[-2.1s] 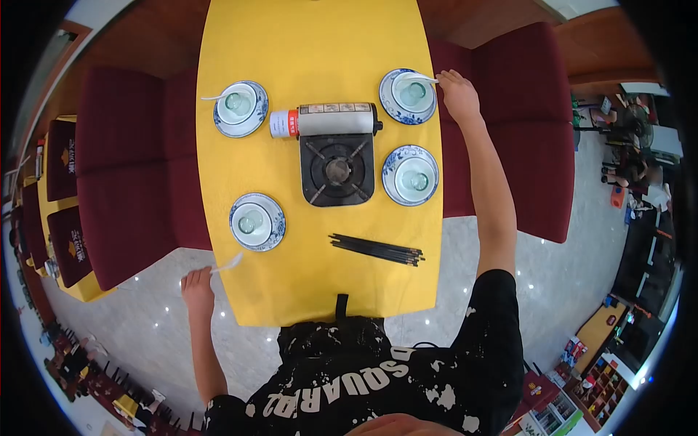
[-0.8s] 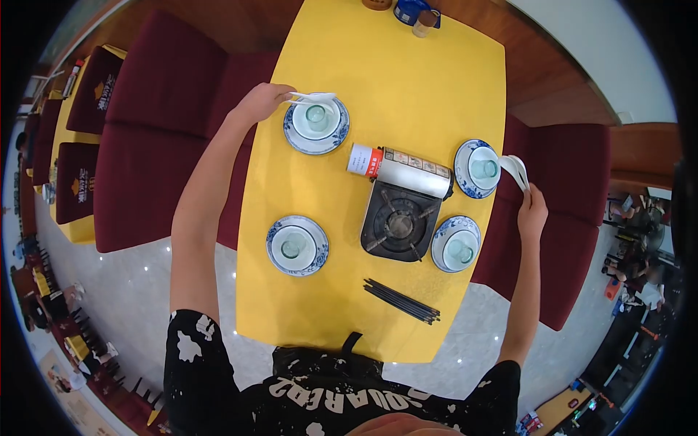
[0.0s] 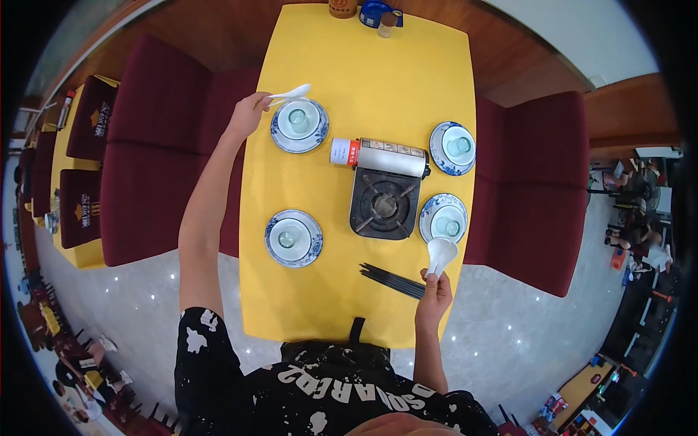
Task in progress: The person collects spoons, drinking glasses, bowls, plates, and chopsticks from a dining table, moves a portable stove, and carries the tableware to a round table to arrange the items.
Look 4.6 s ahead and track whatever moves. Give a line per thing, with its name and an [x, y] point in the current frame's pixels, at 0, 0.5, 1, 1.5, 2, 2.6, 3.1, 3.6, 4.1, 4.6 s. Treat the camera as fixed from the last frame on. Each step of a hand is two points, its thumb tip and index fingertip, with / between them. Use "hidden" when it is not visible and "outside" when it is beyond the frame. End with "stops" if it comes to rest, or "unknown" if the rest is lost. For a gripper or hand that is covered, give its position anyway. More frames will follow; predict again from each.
white ceramic spoon: [294, 93] [312, 217] [312, 305] [302, 302] [309, 304] [311, 307] [317, 312] [314, 316] hidden hidden
white ceramic spoon: [290, 97] [327, 223] [318, 304] [311, 300] [317, 304] [318, 306] hidden hidden hidden hidden
white ceramic spoon: [437, 253] [387, 272] [399, 310] [399, 323] [400, 321] [393, 318] [396, 312] [319, 314] stops
white ceramic spoon: [447, 254] [399, 274] [409, 312] [410, 325] [409, 324] [404, 321] [407, 315] [325, 311] hidden hidden
left hand: [268, 98]/[269, 99] [294, 246]/[304, 242] [304, 323]/[305, 318] [297, 321]/[294, 313] [303, 324]/[298, 316] [299, 325]/[295, 318] [304, 328]/[300, 320] [313, 325]/[311, 317] [315, 320]/[314, 317] [320, 319]/[322, 325]
right hand: [433, 274]/[428, 269] [386, 303]/[379, 298] [397, 336]/[391, 332] [398, 347]/[392, 343] [397, 347]/[392, 341] [393, 344]/[387, 339] [394, 338]/[389, 335] [324, 333]/[319, 332] [322, 324]/[324, 323] [323, 333]/[335, 327]

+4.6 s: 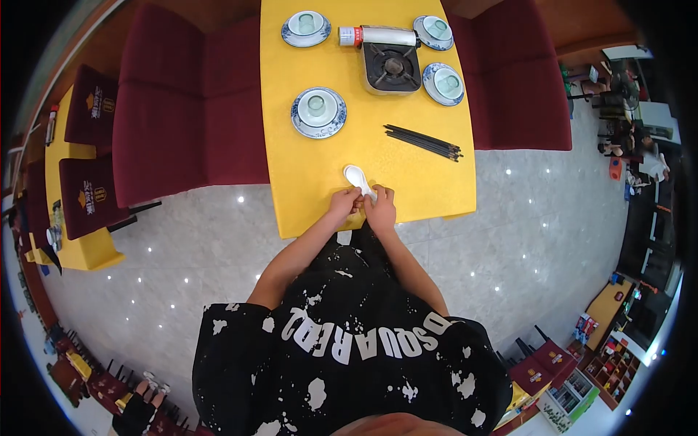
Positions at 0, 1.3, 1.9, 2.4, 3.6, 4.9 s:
white ceramic spoon: [357, 179] [358, 176] [357, 177] [355, 177] [368, 173] [391, 150]
left hand: [359, 187]/[361, 196] [362, 184]/[359, 189] [349, 190]/[347, 192] [336, 188]/[339, 192] [375, 183]/[370, 193] [403, 157]/[395, 168]
right hand: [367, 197]/[377, 187] [373, 196]/[375, 183] [373, 194]/[374, 182] [371, 194]/[373, 181] [373, 192]/[368, 196] [412, 174]/[414, 161]

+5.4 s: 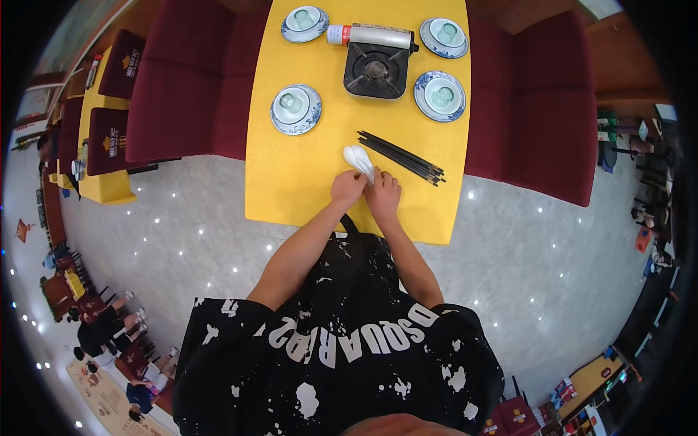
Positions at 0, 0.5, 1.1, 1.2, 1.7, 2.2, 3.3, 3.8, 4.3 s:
left hand: [364, 176]/[359, 180] [326, 193]/[327, 196] [299, 209]/[305, 212] [299, 210]/[303, 213] [296, 207]/[302, 212] [296, 206]/[302, 212] [346, 167]/[341, 162] [364, 162]/[357, 147] [324, 166]/[318, 170]
right hand: [367, 184]/[376, 171] [367, 182]/[370, 182] [381, 168]/[376, 166] [383, 166]/[379, 164] [367, 172]/[375, 170] [364, 174]/[372, 170] [373, 169]/[378, 168] [371, 176]/[381, 166] [377, 175]/[384, 164]

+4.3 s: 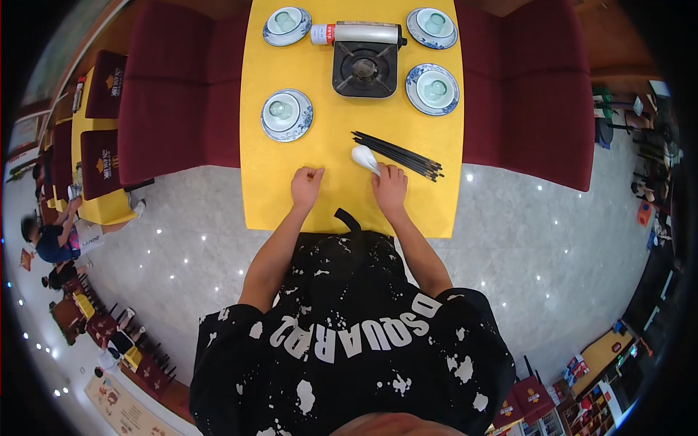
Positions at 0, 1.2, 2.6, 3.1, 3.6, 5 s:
white ceramic spoon: [364, 158] [381, 155] stops
small drinking glass: [279, 110] [279, 110] [276, 18] [279, 21] [271, 24] [317, 169]
small drinking glass: [284, 21] [284, 21] [286, 20] [288, 19] [286, 17] [334, 170]
small drinking glass: [437, 88] [437, 88] [443, 87] [442, 86] [446, 88] [340, 194]
left hand: [320, 171]/[315, 175] [303, 192]/[291, 175] [281, 16]/[277, 9] [287, 23]/[285, 9] [282, 26]/[272, 10] [312, 181]/[310, 157]
right hand: [375, 176]/[380, 164] [387, 168]/[395, 157] [431, 82]/[449, 67] [429, 84]/[457, 62] [433, 84]/[460, 63] [323, 197]/[345, 184]

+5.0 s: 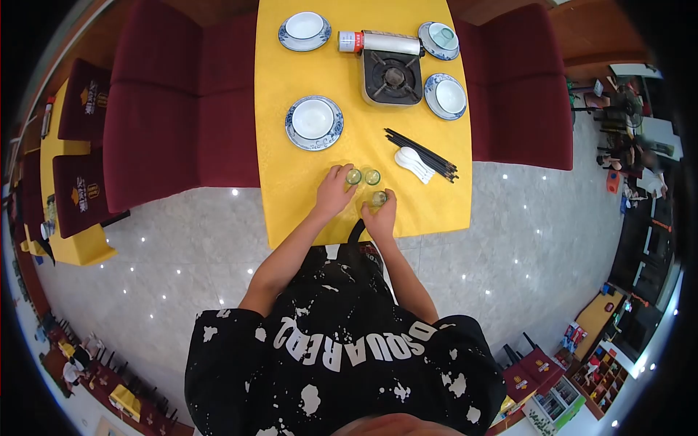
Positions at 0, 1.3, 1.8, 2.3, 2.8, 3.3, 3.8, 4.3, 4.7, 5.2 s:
small drinking glass: [377, 199] [352, 196] stops
small drinking glass: [444, 36] [444, 36] [424, 147] [372, 198] stops
white bowl with blue rim: [313, 119] [313, 119] [313, 119] [313, 119] [313, 119] [313, 116] [464, 89] [452, 91] [460, 76] [443, 31]
white bowl with blue rim: [450, 97] [450, 97] [450, 97] [450, 97] [450, 97] [450, 97] [450, 97] [446, 95] [453, 81] [436, 35]
left hand: [355, 188]/[351, 164] [316, 193]/[314, 186] [317, 195]/[315, 188] [318, 204]/[319, 194] [318, 200]/[319, 191] [317, 197]/[317, 187] [320, 195]/[319, 186] [316, 187]/[316, 183] [313, 187]/[313, 184] [300, 171]/[300, 167]
right hand: [366, 203]/[387, 189] [441, 38]/[454, 32] [423, 154]/[435, 143] [366, 205]/[381, 193] [371, 205]/[389, 190] [303, 137]/[305, 95] [447, 93]/[483, 76] [443, 104]/[461, 71] [452, 90]/[465, 57] [441, 44]/[444, 14]

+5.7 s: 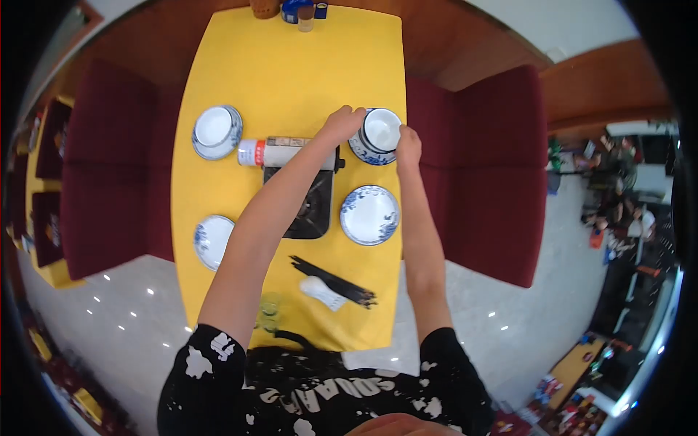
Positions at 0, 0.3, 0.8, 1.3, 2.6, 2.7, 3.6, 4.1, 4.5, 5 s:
white bowl with blue rim: [382, 130] [384, 123] [215, 107] [208, 123] [313, 343] [327, 349] [300, 321] [306, 325] [301, 330] [306, 324]
white bowl with blue rim: [377, 137] [378, 133] [209, 118] hidden hidden hidden hidden hidden hidden hidden
white bowl with blue rim: [375, 144] [377, 139] [212, 124] hidden hidden hidden hidden hidden hidden hidden
left hand: [363, 112]/[356, 118] [368, 105]/[364, 114] [193, 97]/[199, 106] [188, 113]/[195, 127] [292, 340]/[294, 321] [311, 347]/[311, 331] [278, 326]/[283, 313] [284, 336]/[287, 322] [277, 342]/[277, 325] [288, 336]/[282, 316]
right hand: [403, 125]/[401, 126] [393, 117]/[391, 118] [216, 103]/[231, 104] [201, 116]/[224, 113] [314, 358]/[334, 341] [331, 362]/[347, 346] [311, 336]/[321, 317] [322, 333]/[323, 319] [318, 342]/[316, 327] [318, 333]/[322, 319]

